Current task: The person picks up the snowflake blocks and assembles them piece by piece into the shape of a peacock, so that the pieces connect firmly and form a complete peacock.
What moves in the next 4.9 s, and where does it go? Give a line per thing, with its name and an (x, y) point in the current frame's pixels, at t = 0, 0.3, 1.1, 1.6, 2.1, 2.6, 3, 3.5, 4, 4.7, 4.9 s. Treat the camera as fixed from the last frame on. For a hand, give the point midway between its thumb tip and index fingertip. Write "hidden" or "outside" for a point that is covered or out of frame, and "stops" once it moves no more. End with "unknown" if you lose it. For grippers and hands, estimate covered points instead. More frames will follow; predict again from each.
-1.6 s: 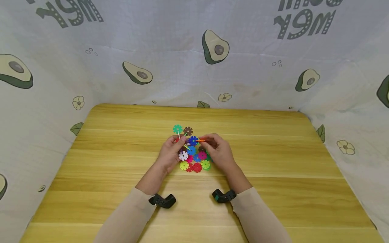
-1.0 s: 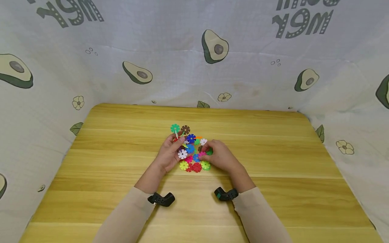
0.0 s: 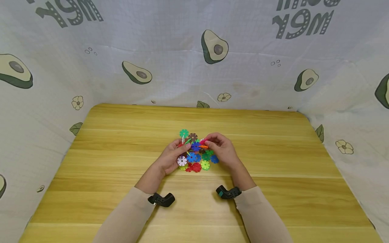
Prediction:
multicolored snowflake block assembly: (188, 147) (188, 148) (184, 143) (185, 144) (186, 145) (186, 147) (187, 148) (188, 150) (190, 147) (182, 139) (182, 140)
orange snowflake block: (204, 146) (204, 149) (199, 140) (199, 139) (199, 137) (199, 137) hidden hidden hidden (190, 126) (189, 126)
pink snowflake block: (202, 143) (202, 144) (197, 135) (196, 134) (194, 133) (194, 134) (195, 135) (195, 139) (196, 134) (185, 124) (183, 125)
green snowflake block: hidden hidden (208, 151) (209, 150) (202, 143) (201, 143) (201, 144) (201, 147) (203, 143) (194, 131) (192, 130)
right hand: (213, 141) (210, 143) (215, 144) (216, 150) (210, 147) (208, 146) (207, 147) (206, 150) (209, 144) (207, 150) (207, 151)

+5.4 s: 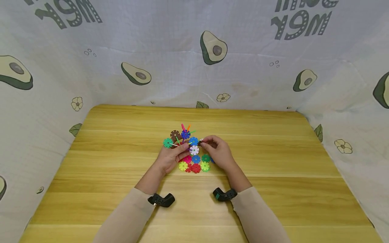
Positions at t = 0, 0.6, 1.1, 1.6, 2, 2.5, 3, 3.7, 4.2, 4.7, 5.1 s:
multicolored snowflake block assembly: (182, 142) (183, 142) (183, 144) (175, 137) (176, 137) (175, 137) (177, 140) (182, 146) (182, 146) (177, 140) (174, 137)
orange snowflake block: (189, 128) (191, 128) (192, 132) (179, 122) (180, 122) (179, 123) (184, 127) (193, 134) (193, 134) (185, 129) (180, 124)
pink snowflake block: (183, 127) (184, 128) (187, 130) (172, 122) (174, 122) (174, 123) (178, 126) (187, 132) (187, 132) (179, 126) (174, 124)
green snowflake block: (193, 132) (194, 133) (196, 137) (183, 126) (184, 126) (186, 128) (188, 131) hidden hidden hidden hidden
brown snowflake block: (202, 142) (203, 140) (202, 142) (191, 130) (194, 132) (192, 133) (196, 135) hidden hidden (195, 137) (191, 132)
yellow snowflake block: (183, 166) (183, 166) (183, 166) (183, 166) (184, 164) (194, 149) (201, 138) (199, 141) (198, 143) (191, 134) (187, 129)
left hand: (194, 141) (194, 140) (195, 143) (186, 135) (189, 138) (189, 139) (190, 139) (194, 146) (195, 148) (190, 141) (186, 136)
right hand: (209, 144) (212, 141) (209, 143) (197, 153) (190, 167) (199, 151) (207, 140) (210, 139) (207, 142) (206, 140) (193, 156)

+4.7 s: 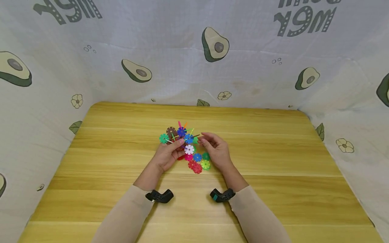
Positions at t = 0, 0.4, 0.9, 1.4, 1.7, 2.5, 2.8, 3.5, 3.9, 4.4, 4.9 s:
multicolored snowflake block assembly: (178, 138) (175, 135) (174, 135) (175, 136) (176, 136) (179, 139) (179, 138) (171, 133) (170, 133) (172, 135) (186, 146)
orange snowflake block: (186, 127) (180, 123) (178, 121) (181, 123) (182, 123) (186, 126) (185, 125) (180, 120) (178, 120) (182, 125) (200, 144)
pink snowflake block: (180, 124) (175, 122) (172, 121) (175, 122) (177, 123) (181, 126) (179, 125) (174, 119) (172, 120) (178, 122) (197, 138)
brown snowflake block: (196, 136) (192, 131) (191, 129) (193, 131) (194, 132) (196, 135) (196, 133) (189, 131) hidden hidden hidden
yellow snowflake block: (192, 132) (188, 127) (186, 125) (188, 127) (189, 129) (193, 132) (192, 130) (185, 126) (185, 130) hidden hidden
red snowflake block: (185, 153) (185, 153) (189, 150) (197, 139) (197, 140) (198, 141) (198, 140) (188, 137) (186, 140) hidden hidden
pink snowflake block: (189, 157) (189, 157) (189, 157) (189, 157) (189, 157) (189, 157) (189, 157) (189, 157) (191, 154) (197, 145) (206, 135)
left hand: (191, 139) (187, 135) (187, 134) (188, 135) (189, 136) (193, 138) (192, 137) (181, 131) (179, 130) (175, 128) (189, 133)
right hand: (207, 139) (193, 154) (196, 150) (205, 140) (203, 142) (204, 142) (203, 142) (194, 156) (196, 155) (201, 147) (215, 134)

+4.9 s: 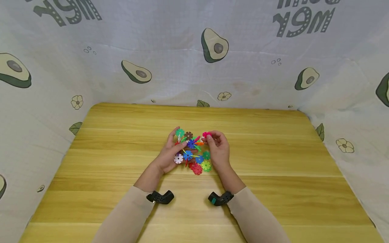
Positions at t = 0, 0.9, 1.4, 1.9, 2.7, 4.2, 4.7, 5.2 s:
multicolored snowflake block assembly: (185, 146) (189, 152) (189, 155) (189, 155) (187, 149) stops
orange snowflake block: (200, 144) (204, 154) (204, 158) (203, 157) hidden hidden hidden hidden
pink snowflake block: (197, 139) (202, 148) (202, 152) (202, 151) hidden hidden hidden hidden
pink snowflake block: (206, 136) (202, 140) (200, 142) (199, 142) (194, 133) (196, 135) stops
left hand: (188, 134) (195, 139) (196, 142) (196, 142) (190, 136) (194, 139) (195, 141) (195, 143)
right hand: (215, 135) (210, 138) (209, 141) (208, 140) (216, 132) (209, 138) (206, 140) (205, 142)

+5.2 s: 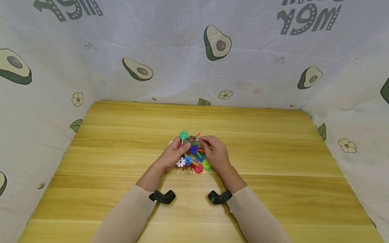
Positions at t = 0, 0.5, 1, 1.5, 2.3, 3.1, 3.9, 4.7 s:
multicolored snowflake block assembly: (188, 149) (189, 150) (184, 144) (179, 138) (183, 145) (188, 155) (187, 156) (186, 149)
pink snowflake block: (198, 135) (198, 135) (190, 128) (182, 122) (192, 131) (200, 144) (201, 148) (196, 135)
white snowflake block: (199, 140) (199, 140) (193, 134) (186, 126) (194, 137) (199, 149) (199, 153) (197, 140)
green snowflake block: (197, 140) (197, 140) (197, 140) (197, 140) (197, 140) (201, 137) (198, 143) (192, 133)
left hand: (196, 142) (197, 142) (190, 135) (184, 129) (190, 135) (198, 145) (198, 146) (193, 136)
right hand: (206, 141) (205, 141) (210, 136) (200, 146) (206, 143) (210, 136) (207, 140) (210, 134)

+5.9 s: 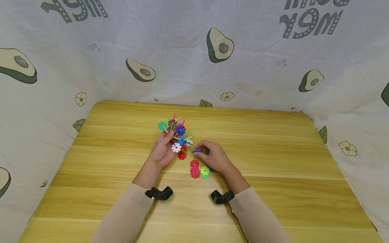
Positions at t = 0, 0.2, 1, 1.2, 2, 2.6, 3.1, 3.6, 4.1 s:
multicolored snowflake block assembly: (174, 134) (173, 133) (174, 133) (174, 133) (170, 134) (164, 134) (171, 135) (183, 138) (183, 138)
orange snowflake block: (187, 126) (184, 124) (183, 122) (183, 122) (179, 122) (174, 122) (181, 123) (192, 128) (192, 128)
brown snowflake block: hidden hidden (192, 136) (192, 136) (190, 140) (196, 133) (202, 127) (198, 137) (198, 140)
yellow snowflake block: hidden hidden (189, 131) (190, 131) (194, 144) (197, 134) (200, 126) (195, 132) (196, 134)
red snowflake block: hidden hidden (190, 141) (190, 141) hidden hidden (201, 133) (196, 143) (195, 146)
pink snowflake block: (174, 117) (168, 118) (165, 120) (166, 118) (162, 120) (157, 118) (167, 120) (178, 124) (178, 124)
white snowflake block: (179, 119) (173, 119) (171, 120) (171, 119) (167, 120) (163, 119) (173, 122) (183, 125) (183, 125)
green snowflake block: (168, 119) (163, 120) (161, 124) (160, 122) (158, 124) (152, 123) (161, 122) (173, 127) (174, 127)
blue snowflake block: (197, 151) (194, 149) (191, 149) (191, 149) (185, 149) (180, 149) (186, 152) (192, 158) (193, 157)
left hand: (181, 127) (180, 128) (183, 130) (183, 130) (178, 128) (170, 128) (180, 130) (189, 130) (189, 130)
right hand: (201, 153) (200, 152) (197, 152) (196, 153) (198, 149) (196, 142) (203, 139) (196, 144) (196, 143)

